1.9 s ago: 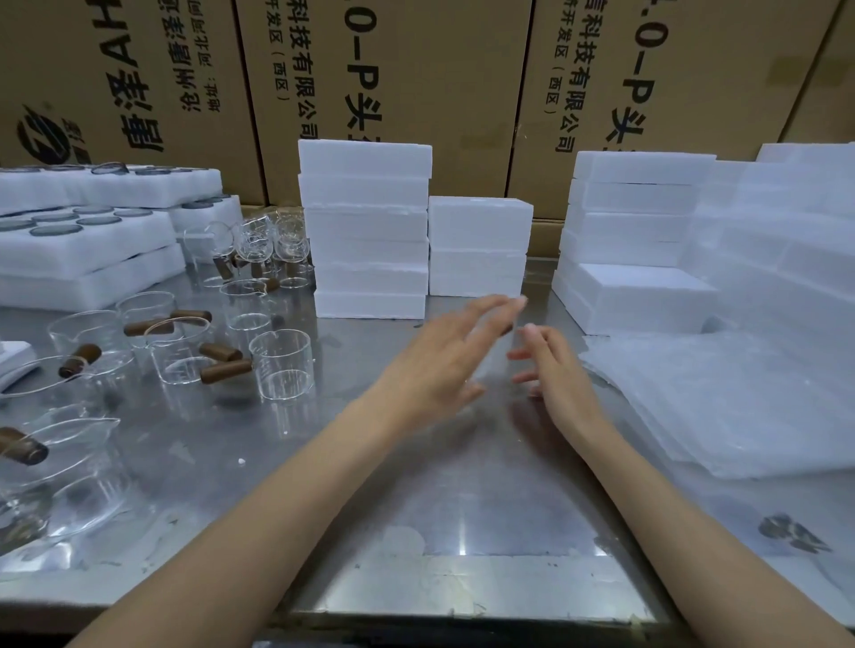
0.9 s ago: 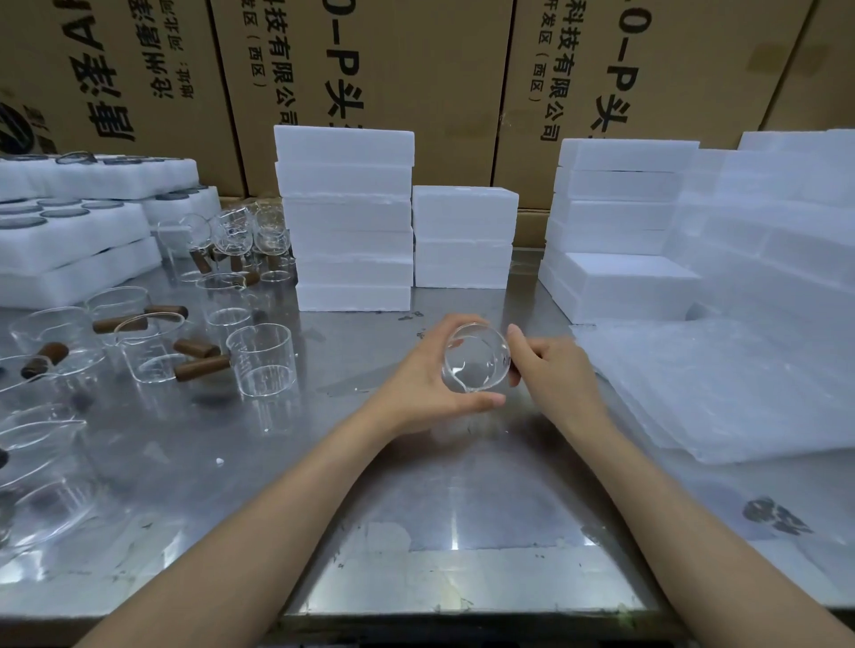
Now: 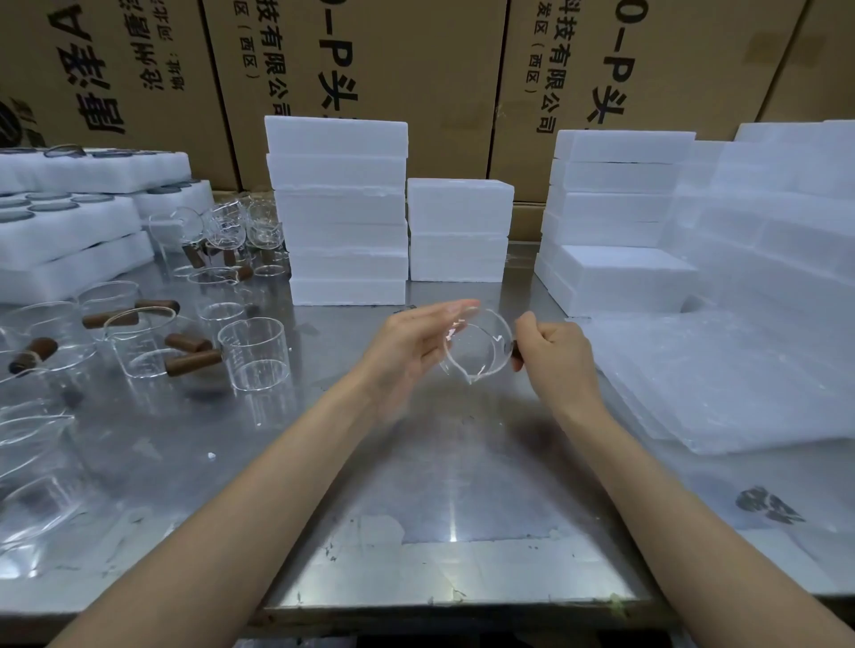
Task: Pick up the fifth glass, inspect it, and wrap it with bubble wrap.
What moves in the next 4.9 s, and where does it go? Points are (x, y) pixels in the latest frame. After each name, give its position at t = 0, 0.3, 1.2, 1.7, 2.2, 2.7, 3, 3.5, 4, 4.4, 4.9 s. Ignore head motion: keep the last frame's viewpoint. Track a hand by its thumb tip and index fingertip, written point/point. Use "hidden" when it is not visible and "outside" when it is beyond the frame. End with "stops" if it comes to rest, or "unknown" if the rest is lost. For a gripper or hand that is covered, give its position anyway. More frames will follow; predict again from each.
glass cup with wooden handle: (478, 343) (490, 338) (484, 347) (464, 351) (471, 335) (470, 344) (492, 332) (484, 332) (464, 353) (462, 341) (467, 341)
left hand: (462, 313)/(480, 304) (475, 342)/(498, 303) (522, 384)/(491, 315) (456, 289)/(463, 329) (511, 347)/(479, 307) (471, 300)/(471, 309) (476, 341)/(483, 298) (511, 362)/(482, 300) (486, 314)/(461, 320) (478, 326)/(474, 331) (497, 368)/(490, 317)
right hand: (528, 313)/(521, 371) (535, 317)/(533, 366) (526, 334)/(517, 370) (499, 317)/(506, 378) (507, 342)/(503, 373) (503, 339)/(513, 381) (502, 335)/(518, 376) (506, 350)/(513, 378) (499, 335)/(500, 386) (506, 318)/(505, 355) (474, 376)/(513, 383)

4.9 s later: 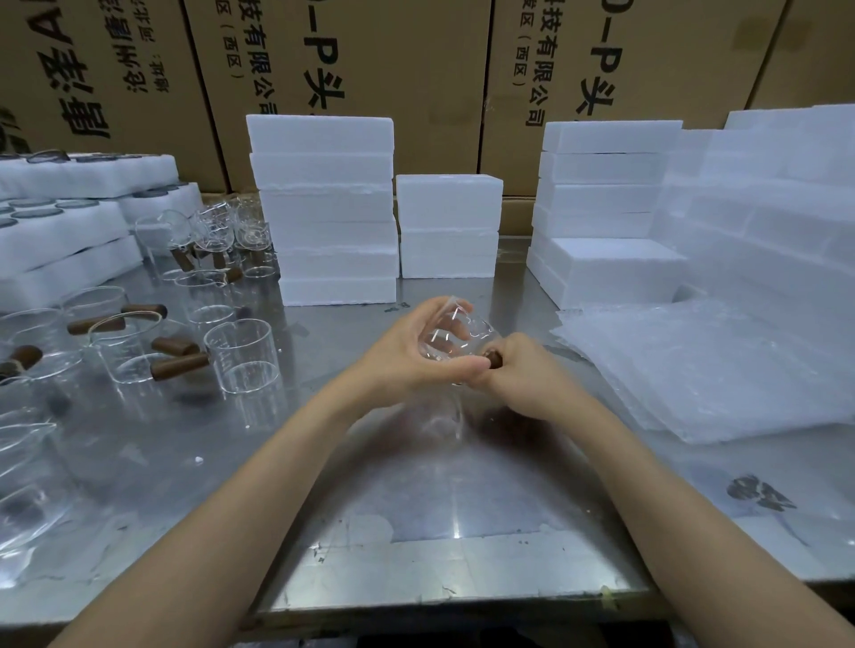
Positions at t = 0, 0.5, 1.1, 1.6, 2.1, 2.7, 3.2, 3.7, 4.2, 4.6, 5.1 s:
glass cup with wooden handle: (456, 337) (445, 324) (454, 309) (450, 308) (462, 296) (453, 300) (480, 300) (459, 298) (460, 295) (457, 306) (458, 317)
left hand: (485, 363)/(478, 312) (463, 336)/(459, 291) (470, 302)/(449, 268) (458, 340)/(439, 273) (473, 332)/(434, 257) (458, 325)/(435, 266) (472, 331)/(424, 247) (464, 329)/(442, 265) (474, 341)/(436, 255) (453, 333)/(436, 275) (477, 356)/(451, 275)
right hand: (464, 372)/(502, 378) (470, 340)/(483, 358) (502, 294)/(488, 311) (496, 288)/(499, 301) (477, 306)/(474, 305) (486, 294)/(461, 305) (500, 300)/(459, 315) (481, 301)/(456, 305) (485, 305)/(462, 312) (495, 292)/(472, 300) (516, 302)/(502, 306)

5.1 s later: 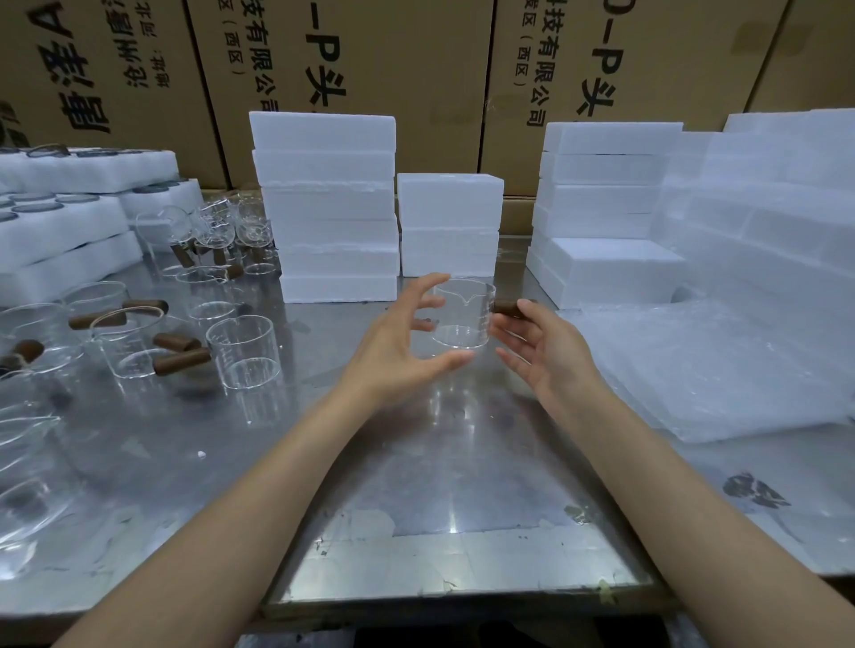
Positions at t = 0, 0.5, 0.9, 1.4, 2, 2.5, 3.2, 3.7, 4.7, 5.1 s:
glass cup with wooden handle: (461, 314) (460, 342) stops
bubble wrap bag: hidden hidden hidden (666, 356) (637, 283) (410, 289) (430, 286) (458, 284) (468, 269) (474, 247)
left hand: (477, 353)/(453, 273) (457, 359)/(431, 296) (460, 343)/(427, 291) (431, 310)/(419, 291) (430, 294)/(432, 288) (363, 252)/(393, 259) (387, 275)/(384, 259) (384, 263)/(371, 235) (392, 247)/(325, 211) (390, 253)/(338, 226)
right hand: (517, 301)/(503, 304) (510, 331)/(491, 326) (527, 333)/(536, 306) (611, 361)/(630, 344) (598, 267)/(591, 265) (460, 350)/(432, 346) (537, 270)/(502, 284) (550, 268)/(555, 269) (550, 263)/(530, 289) (539, 274)/(519, 316)

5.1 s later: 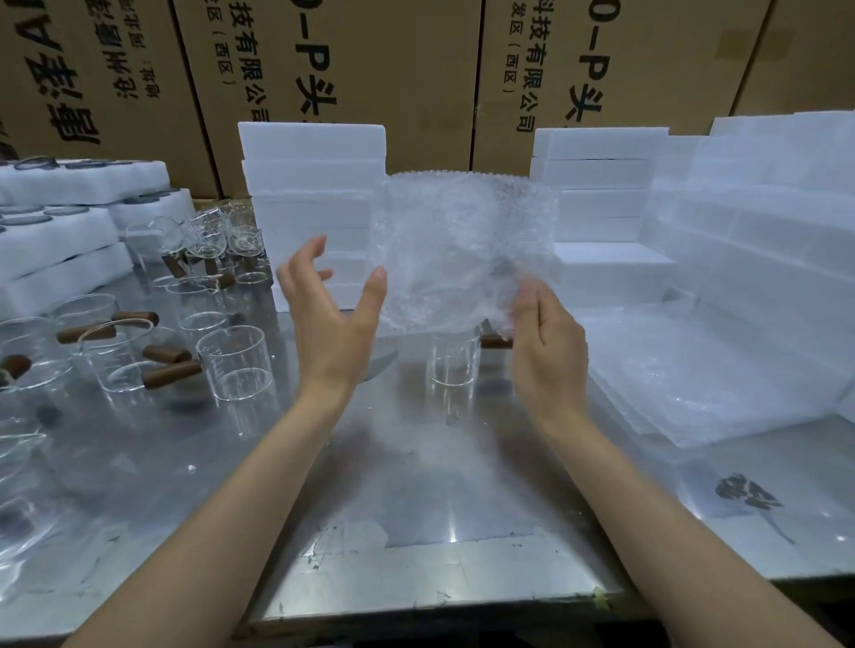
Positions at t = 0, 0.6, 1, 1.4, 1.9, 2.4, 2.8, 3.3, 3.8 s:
glass cup with wooden handle: (453, 355) (453, 355) (453, 355) (453, 355) (527, 285) (418, 341) (412, 339) (426, 339) (438, 338)
bubble wrap bag: (464, 254) (440, 294) (425, 302) (423, 324) (423, 321) (424, 327) (417, 326) (412, 321) (464, 334)
left hand: (380, 262)/(328, 235) (418, 307)/(434, 298) (390, 321)/(406, 307) (376, 295)/(376, 299) (381, 298)/(380, 301) (388, 286)/(388, 291) (423, 296)/(426, 288) (453, 294)/(448, 292) (397, 264)/(379, 237)
right hand: (529, 280)/(510, 322) (460, 327)/(440, 305) (468, 327)/(453, 301) (498, 337)/(503, 343) (595, 287)/(567, 292) (461, 316)/(471, 314) (447, 328)/(457, 314) (445, 327)/(434, 314) (488, 316)/(484, 297)

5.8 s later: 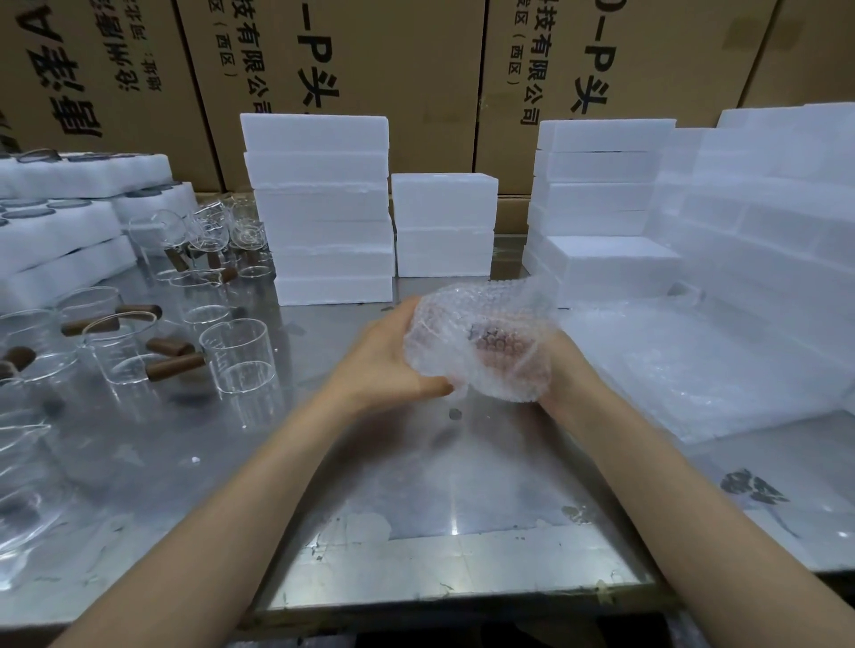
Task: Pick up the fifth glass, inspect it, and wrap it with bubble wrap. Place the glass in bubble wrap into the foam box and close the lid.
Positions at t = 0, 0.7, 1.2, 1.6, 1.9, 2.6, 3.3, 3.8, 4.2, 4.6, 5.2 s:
glass cup with wooden handle: (444, 345) (416, 294) (459, 362) (452, 360) (445, 353) (437, 367) (437, 372) (438, 370) (439, 371) (502, 354) (531, 355)
bubble wrap bag: (478, 338) (445, 275) (480, 322) (462, 323) (438, 323) (434, 343) (440, 358) (438, 363) (440, 363) (502, 354) (540, 357)
left hand: (459, 377)/(453, 303) (445, 322)/(435, 303) (469, 402)/(465, 346) (465, 400)/(472, 339) (474, 378)/(477, 333) (462, 352)/(473, 324) (430, 334)/(439, 348) (436, 340)/(425, 361) (440, 337)/(427, 376) (431, 315)/(438, 314) (442, 255)/(420, 221)
right hand: (496, 328)/(486, 337) (490, 306)/(485, 318) (527, 289)/(513, 295) (477, 321)/(469, 325) (462, 335)/(451, 344) (453, 325)/(457, 304) (437, 345)/(455, 383) (437, 350)/(427, 350) (430, 367)/(443, 375) (490, 332)/(521, 358) (523, 229)/(509, 253)

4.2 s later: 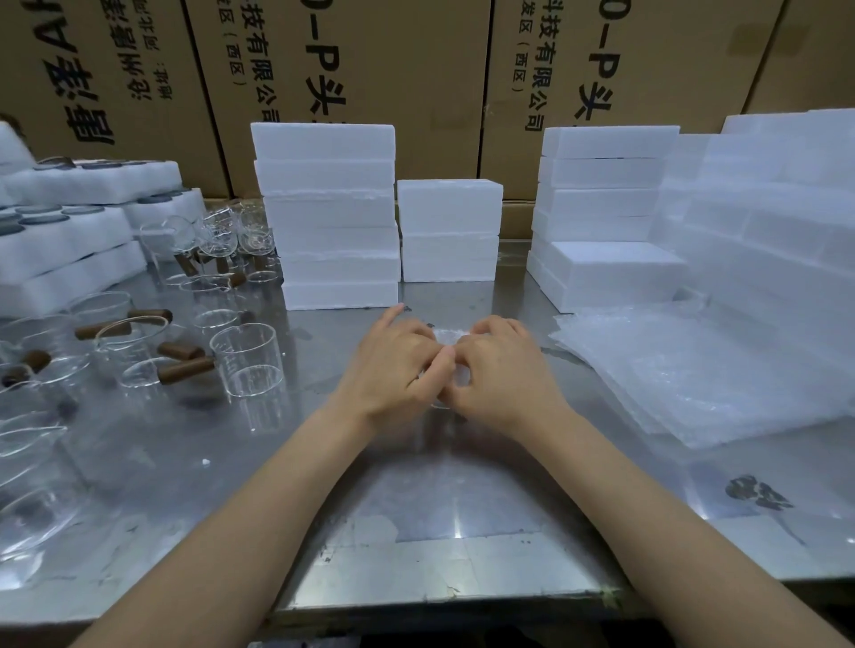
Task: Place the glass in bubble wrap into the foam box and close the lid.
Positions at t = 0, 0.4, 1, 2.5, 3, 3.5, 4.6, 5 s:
glass cup with wooden handle: (445, 375) (508, 359) (536, 360) (536, 360) (536, 360) (536, 360) (493, 329) (380, 287)
bubble wrap bag: (446, 367) (508, 359) (545, 362) (545, 362) (545, 362) (545, 362) (503, 330) (386, 282)
white foam box lid: (449, 196) (449, 196) (449, 196) (483, 210) (473, 287) (474, 286) (513, 239) (500, 248)
white foam box base: (449, 223) (449, 223) (449, 223) (482, 245) (470, 328) (449, 313) stops
left hand: (447, 342)/(433, 380) (438, 320)/(444, 319) (448, 261)/(426, 228) (491, 266)/(426, 231) (464, 342)/(409, 320) (508, 346)/(502, 309) (509, 331)/(486, 289) (386, 266)/(369, 279)
right hand: (436, 371)/(449, 380) (496, 337)/(526, 362) (528, 235)/(514, 259) (541, 224)/(542, 235) (555, 293)/(538, 325) (560, 270)/(551, 287) (561, 280)/(536, 300) (559, 283)/(526, 301)

